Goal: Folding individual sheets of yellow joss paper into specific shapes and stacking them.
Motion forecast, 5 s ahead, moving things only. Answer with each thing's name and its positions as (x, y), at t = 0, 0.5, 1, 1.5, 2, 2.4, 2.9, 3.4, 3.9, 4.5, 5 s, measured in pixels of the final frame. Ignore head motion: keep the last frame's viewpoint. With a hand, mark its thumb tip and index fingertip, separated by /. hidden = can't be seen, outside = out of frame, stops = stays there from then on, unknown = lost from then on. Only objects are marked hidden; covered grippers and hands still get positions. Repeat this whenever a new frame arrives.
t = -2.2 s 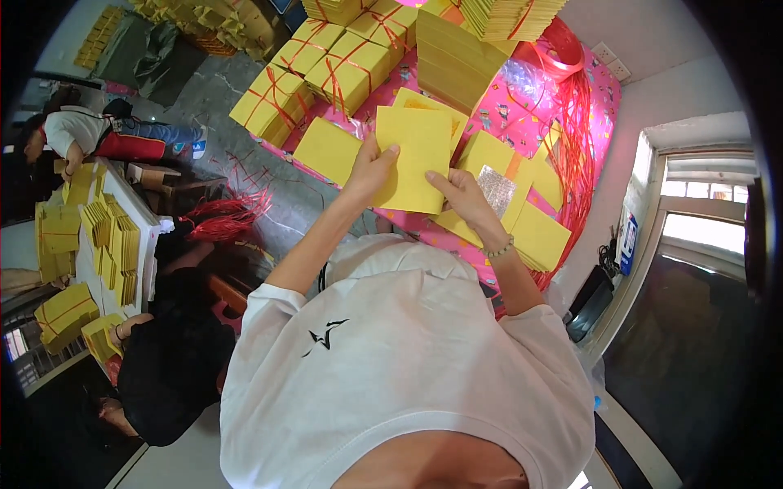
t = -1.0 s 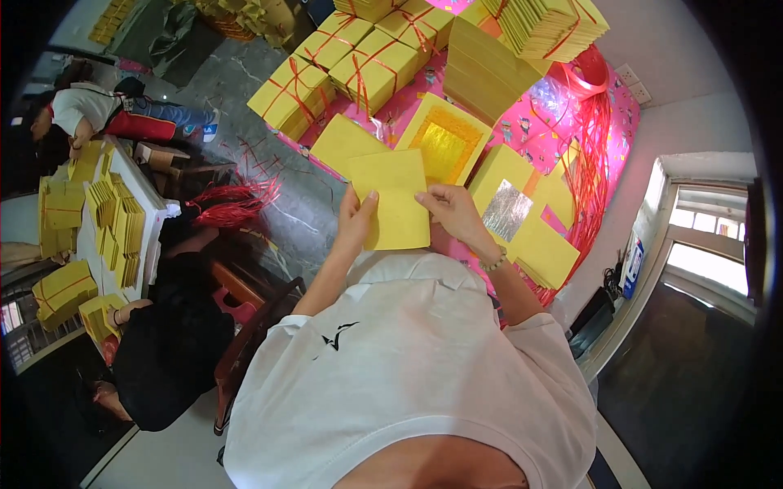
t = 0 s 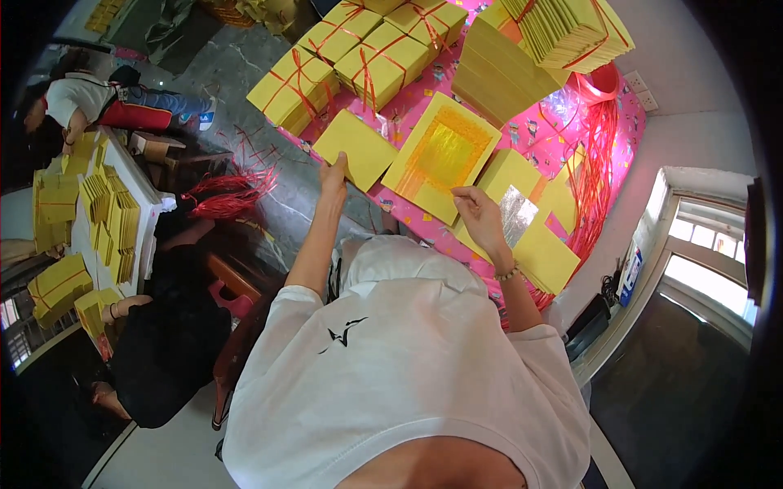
yellow joss paper sheet with gold foil: (442, 155) (442, 155) (444, 159) (445, 160) (446, 160) (447, 158) (447, 158) (454, 156) (464, 157) (474, 178) (481, 182)
left hand: (343, 151)/(337, 144) (346, 151)/(336, 145) (346, 148)/(343, 149) (345, 147)/(335, 151) (339, 159)/(321, 157) (400, 186)/(395, 165) (400, 188)/(399, 171) (417, 185)/(424, 170) (436, 167)/(443, 148) (440, 174)/(434, 161) (457, 159)/(458, 132)
right hand: (458, 201)/(457, 193) (440, 212)/(447, 194) (441, 206)/(448, 203) (444, 199)/(449, 198) (441, 197)/(445, 199) (440, 197)/(445, 200) (439, 197)/(442, 198) (448, 192)/(452, 192) (469, 171)/(486, 145) (458, 189)/(476, 156) (470, 189)/(485, 151)

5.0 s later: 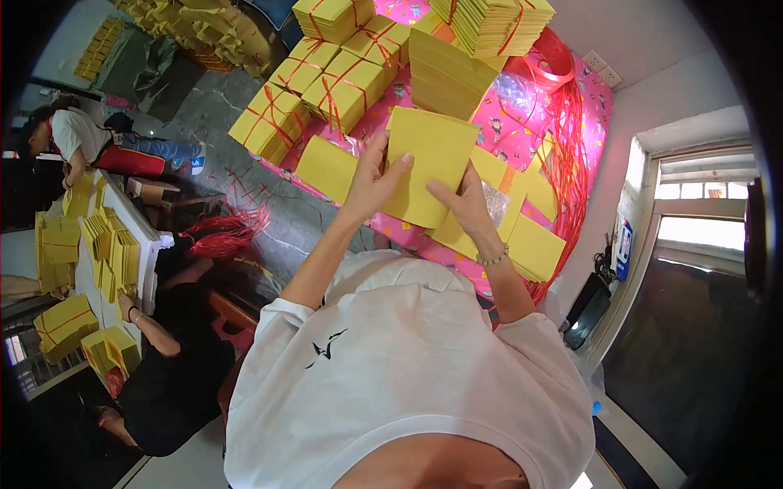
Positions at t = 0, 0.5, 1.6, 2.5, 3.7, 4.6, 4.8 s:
yellow joss paper sheet with gold foil: (427, 167) (421, 167) (434, 167) (435, 177) (403, 185) (372, 181) (360, 176)
left hand: (412, 157)/(410, 133) (414, 143)/(418, 137) (420, 164)/(415, 136) (414, 163)/(410, 142) (390, 164)/(388, 140) (369, 158)/(376, 152) (358, 160)/(362, 149)
right hand: (430, 183)/(441, 147) (441, 157)/(431, 151) (446, 177)/(447, 152) (456, 159)/(449, 148) (428, 178)/(421, 186) (405, 186)/(406, 196) (399, 192)/(397, 201)

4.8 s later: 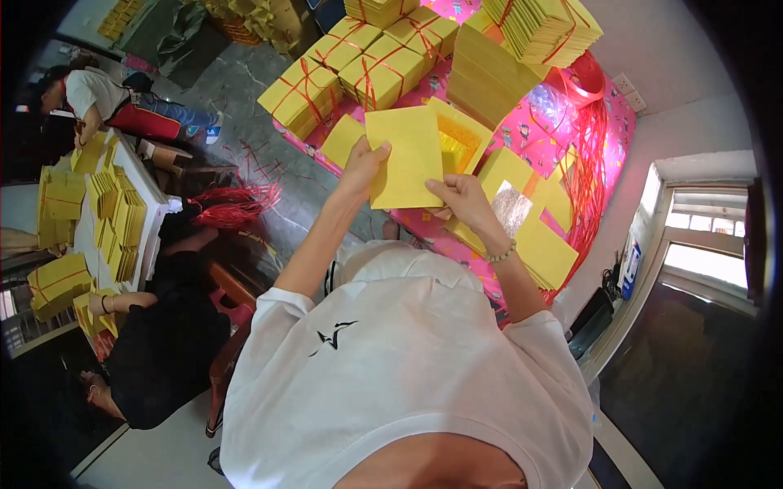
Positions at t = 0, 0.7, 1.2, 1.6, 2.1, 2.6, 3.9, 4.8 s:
yellow joss paper sheet with gold foil: (405, 158) (349, 150) (351, 145) (356, 148) (362, 144) stops
yellow joss paper sheet with gold foil: (456, 142) (456, 142) (456, 142) (456, 142) (456, 142) (456, 142) (443, 150) (442, 150)
left hand: (391, 144)/(395, 134) (334, 165)/(334, 158) (345, 161)/(340, 156) (348, 159)/(338, 155) (358, 157)/(361, 131) (382, 157)/(374, 131) (396, 192)/(397, 173) (398, 186)/(396, 175)
right hand: (429, 182)/(425, 191) (384, 169)/(395, 173) (389, 155)/(398, 147) (404, 151)/(405, 140) (446, 193)/(448, 182) (435, 212)/(441, 201) (436, 202)/(439, 200) (432, 209)/(439, 201)

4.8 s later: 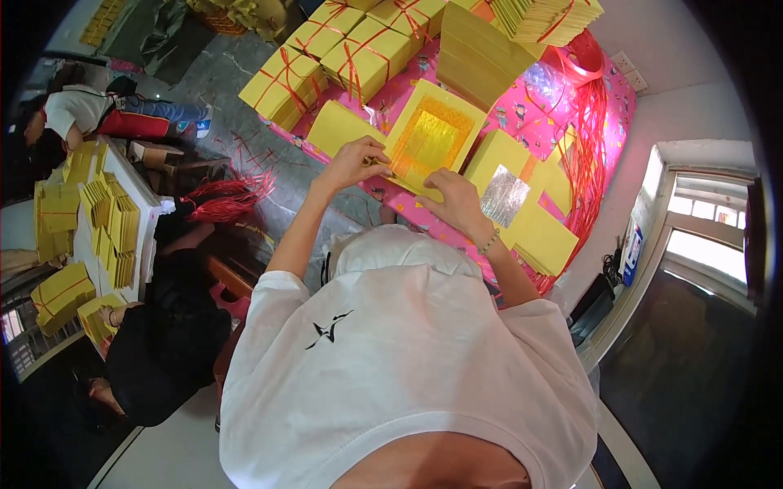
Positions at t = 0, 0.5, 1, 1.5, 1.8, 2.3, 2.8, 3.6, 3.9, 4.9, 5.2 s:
yellow joss paper sheet with gold foil: (429, 138) (430, 136) (441, 129) (445, 133) (457, 147) (464, 150) (458, 151) (464, 152) (472, 152) (445, 165) (436, 164)
left hand: (389, 173)/(386, 162) (390, 176)/(386, 162) (406, 169)/(418, 158) (425, 147)/(433, 133) (425, 150)/(419, 131) (442, 157)/(432, 117) (444, 142)/(442, 114) (446, 138)/(447, 118) (446, 145)/(443, 123) (424, 148)/(420, 117) (415, 145)/(412, 118)
right hand: (424, 196)/(432, 187) (424, 190)/(430, 185) (434, 175)/(441, 164) (447, 160)/(449, 133) (443, 166)/(447, 143) (454, 158)/(460, 138) (465, 138)/(461, 126) (468, 142)/(470, 124) (475, 148)/(471, 133) (463, 152)/(454, 159) (451, 159)/(443, 167)

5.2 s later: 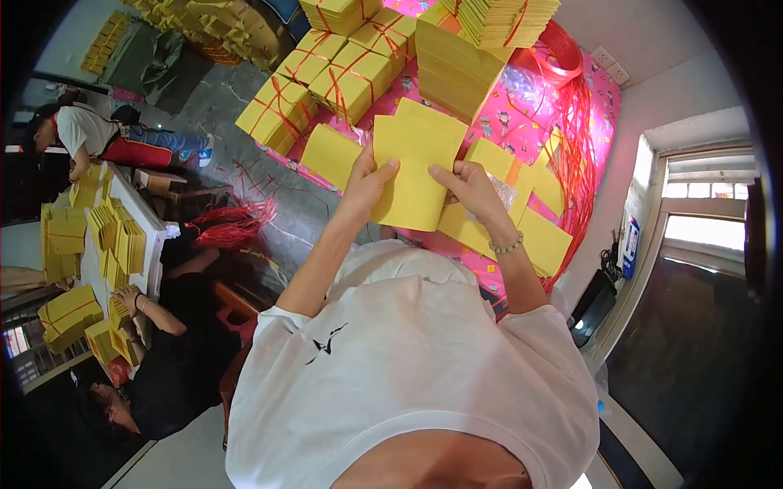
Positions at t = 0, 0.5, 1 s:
yellow joss paper sheet with gold foil: (412, 172) (406, 169) (399, 162)
right hand: (433, 169)/(427, 178) (422, 172)/(424, 185) (418, 187)/(417, 196)

